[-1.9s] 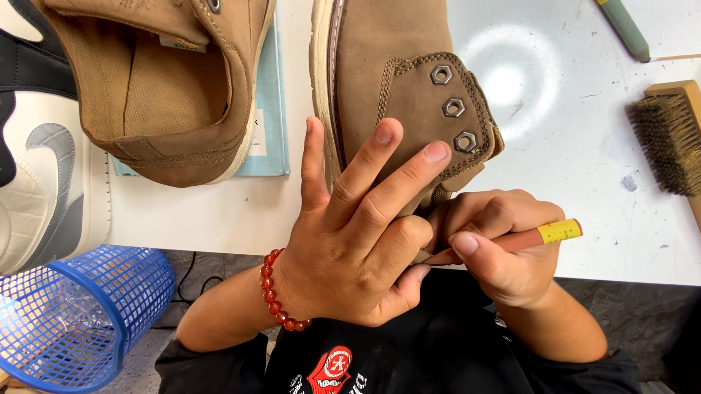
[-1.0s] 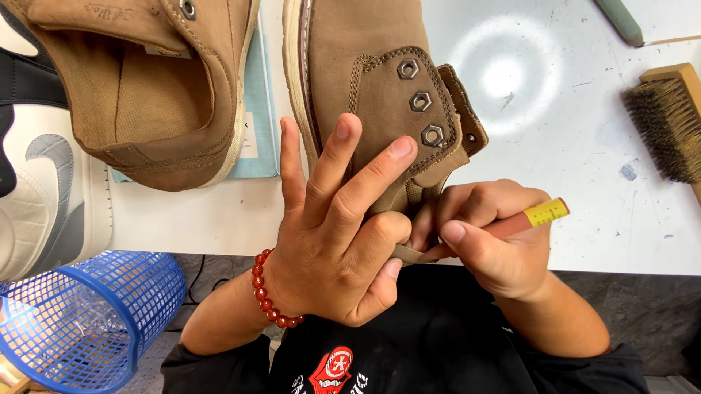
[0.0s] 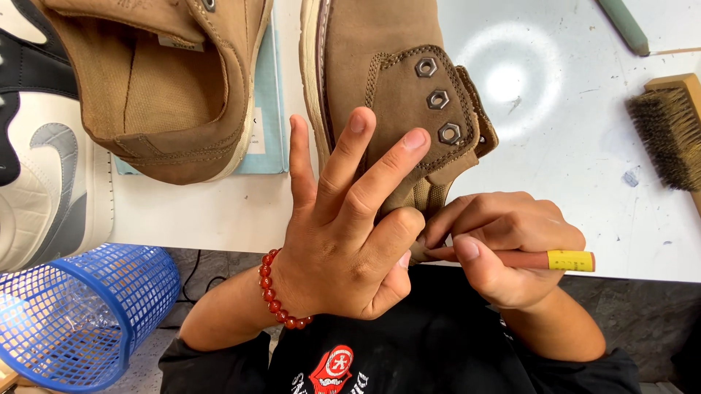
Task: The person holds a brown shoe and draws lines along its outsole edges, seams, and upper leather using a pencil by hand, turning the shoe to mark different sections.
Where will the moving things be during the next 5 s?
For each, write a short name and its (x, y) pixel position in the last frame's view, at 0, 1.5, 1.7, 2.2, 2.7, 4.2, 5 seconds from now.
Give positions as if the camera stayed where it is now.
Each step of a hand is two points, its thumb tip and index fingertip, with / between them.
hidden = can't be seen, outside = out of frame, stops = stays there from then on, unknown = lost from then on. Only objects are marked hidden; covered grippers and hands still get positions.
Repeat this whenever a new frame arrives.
brown leather shoe: (386, 77) (392, 76) (392, 75) (396, 76) (393, 79) (398, 90) (382, 85)
reddish-brown pencil with yellow end: (513, 258) (499, 273) (498, 273) (493, 274) (495, 278) (544, 270) (557, 291)
left hand: (394, 232)/(388, 230) (402, 232)/(390, 237) (402, 234)/(391, 238) (402, 238)/(394, 238) (399, 236)/(390, 238) (446, 233)/(486, 195) (462, 249)/(475, 233)
right hand: (461, 236)/(477, 259) (448, 242)/(464, 260) (446, 244)/(462, 257) (443, 243)/(456, 254) (443, 247)/(461, 259) (514, 257)/(521, 248) (506, 270)/(521, 253)

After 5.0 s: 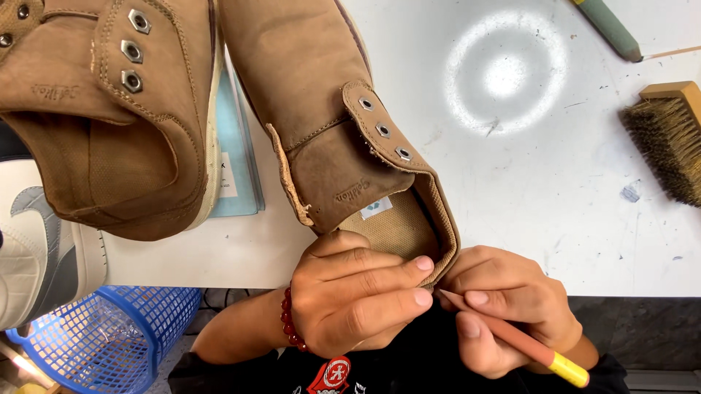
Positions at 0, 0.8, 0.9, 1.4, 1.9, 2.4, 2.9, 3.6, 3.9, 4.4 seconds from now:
brown leather shoe: (323, 134) (325, 136) (325, 136) (325, 136) (324, 136) (325, 137) (324, 139) (321, 144) (315, 146) (316, 147)
reddish-brown pencil with yellow end: (513, 337) (506, 331) (507, 331) (508, 334) (509, 336) (506, 332) (509, 332) (481, 340) (472, 332) (511, 318)
left hand: (419, 291)/(416, 288) (412, 303)/(408, 298) (411, 305)/(406, 298) (414, 294)/(405, 298) (413, 293)/(404, 299) (415, 292)/(403, 300) (412, 295)/(405, 301) (412, 291)/(385, 315) (386, 320)/(379, 314) (372, 300)/(375, 297)
right hand: (465, 310)/(478, 295) (463, 293)/(474, 286) (463, 292)/(475, 287) (463, 297)/(474, 291) (462, 296)/(472, 289) (462, 294)/(472, 288) (463, 298)/(475, 290) (450, 307)/(462, 298) (440, 299)/(457, 297) (458, 303)/(468, 291)

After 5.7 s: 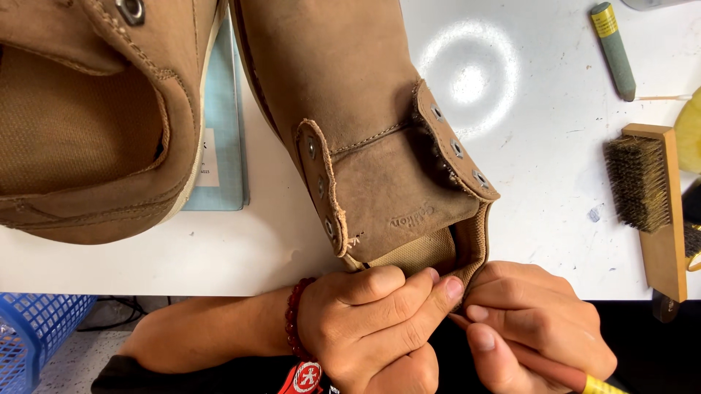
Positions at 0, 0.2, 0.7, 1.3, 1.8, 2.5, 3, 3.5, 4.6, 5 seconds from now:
brown leather shoe: (364, 148) (365, 147) (359, 141) (358, 135) (357, 132) (353, 121) (461, 143) (414, 149) (443, 213) (435, 205)
reddish-brown pencil with yellow end: (539, 362) (538, 365) (535, 359) (529, 362) (528, 361) (514, 354) hidden hidden outside outside
left hand: (422, 330)/(393, 335) (421, 335)/(392, 338) (416, 328)/(384, 337) (413, 321)/(378, 334) (417, 317)/(384, 330) (418, 295)/(383, 322) (471, 327)/(457, 334) (445, 312)/(493, 297) (461, 371)/(445, 366) (467, 378)/(442, 374)
right hand: (474, 325)/(486, 322) (472, 326)/(485, 323) (476, 315)/(485, 314) (468, 319)/(479, 318) (468, 314)/(479, 317) (463, 311)/(469, 310) (552, 281)/(548, 280) outside (527, 383)/outside (519, 383)/(550, 391)

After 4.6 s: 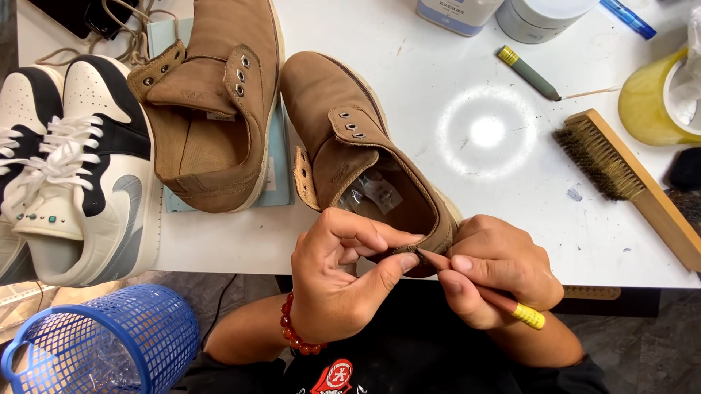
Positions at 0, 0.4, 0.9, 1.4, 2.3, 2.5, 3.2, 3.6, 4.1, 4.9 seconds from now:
brown leather shoe: (353, 159) (349, 156) (348, 158) (349, 157) (329, 219) (335, 240) (379, 385) (355, 305) (380, 262) (379, 260)
reddish-brown pencil with yellow end: (482, 289) (476, 285) (474, 287) (475, 287) (449, 314) (463, 327) (487, 304) (474, 238) (456, 249) (451, 254)
left hand: (401, 258)/(378, 238) (402, 258)/(376, 242) (401, 257)/(375, 246) (399, 257)/(368, 247) (308, 235)/(263, 254) (320, 261)/(280, 256) outside/(386, 317) (365, 255)/(349, 206) (373, 237)/(351, 193) (368, 241)/(337, 198)
right hand: (449, 266)/(460, 260) (445, 268)/(456, 262) (445, 270)/(454, 263) (445, 265)/(455, 262) (395, 290)/(442, 283) (396, 286)/(458, 305) (446, 332)/(456, 271) (477, 241)/(462, 221) (463, 247)/(456, 243) (458, 257)/(452, 248)

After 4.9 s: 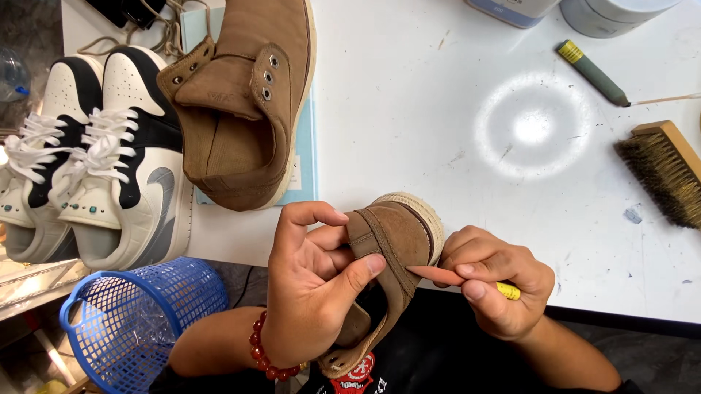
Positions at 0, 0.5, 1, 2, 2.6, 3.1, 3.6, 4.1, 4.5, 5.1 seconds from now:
brown leather shoe: (380, 282) (378, 287) (379, 284) (371, 290) (361, 310) (362, 313) (364, 305) (370, 300) (364, 302) (355, 305)
reddish-brown pencil with yellow end: (463, 280) (462, 287) (458, 283) (446, 286) (455, 285) (453, 296) (450, 299) (453, 304) (448, 281) (450, 291)
left hand: (371, 261)/(342, 215) (371, 267)/(334, 225) (374, 269)/(333, 231) (358, 276)/(312, 236) (350, 286)/(315, 236) (348, 280)/(321, 226) (356, 270)/(329, 219) (363, 279)/(323, 234) (347, 275)/(311, 231) (342, 263)/(320, 206)
right hand: (470, 284)/(464, 273) (470, 286)/(462, 279) (470, 282)/(460, 274) (451, 285)/(454, 267) (452, 283)/(462, 280) (455, 288)/(466, 290) (450, 287)/(464, 296) (447, 296)/(461, 296) (446, 279)/(459, 287) (444, 285)/(461, 297)

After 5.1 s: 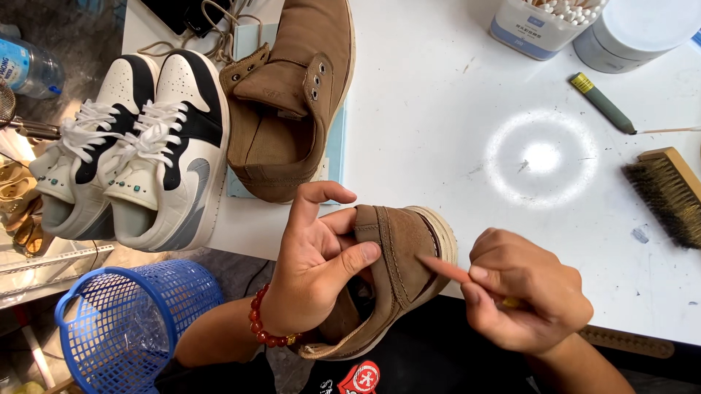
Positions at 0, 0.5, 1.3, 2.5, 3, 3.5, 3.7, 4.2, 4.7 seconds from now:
brown leather shoe: (379, 287) (388, 284) (392, 281) (378, 282) (355, 280) (356, 280) (356, 279) (356, 271) (357, 265)
reddish-brown pencil with yellow end: (469, 279) (466, 291) (476, 283) (477, 282) (509, 234) (468, 238) (466, 236) (465, 239) (464, 245)
left hand: (368, 248)/(351, 194) (379, 255)/(358, 202) (385, 257)/(362, 207) (383, 247)/(368, 202) (377, 200)/(385, 184) (394, 203)/(401, 189) (400, 217)/(401, 185) (401, 208)/(407, 173) (401, 204)/(407, 174)
right hand: (463, 273)/(479, 284) (462, 280)/(483, 286) (470, 276)/(489, 277) (470, 280)/(490, 281) (493, 242)/(507, 234) (461, 240)/(473, 244) (458, 238)/(475, 247) (458, 238)/(477, 246) (460, 241)/(470, 247)

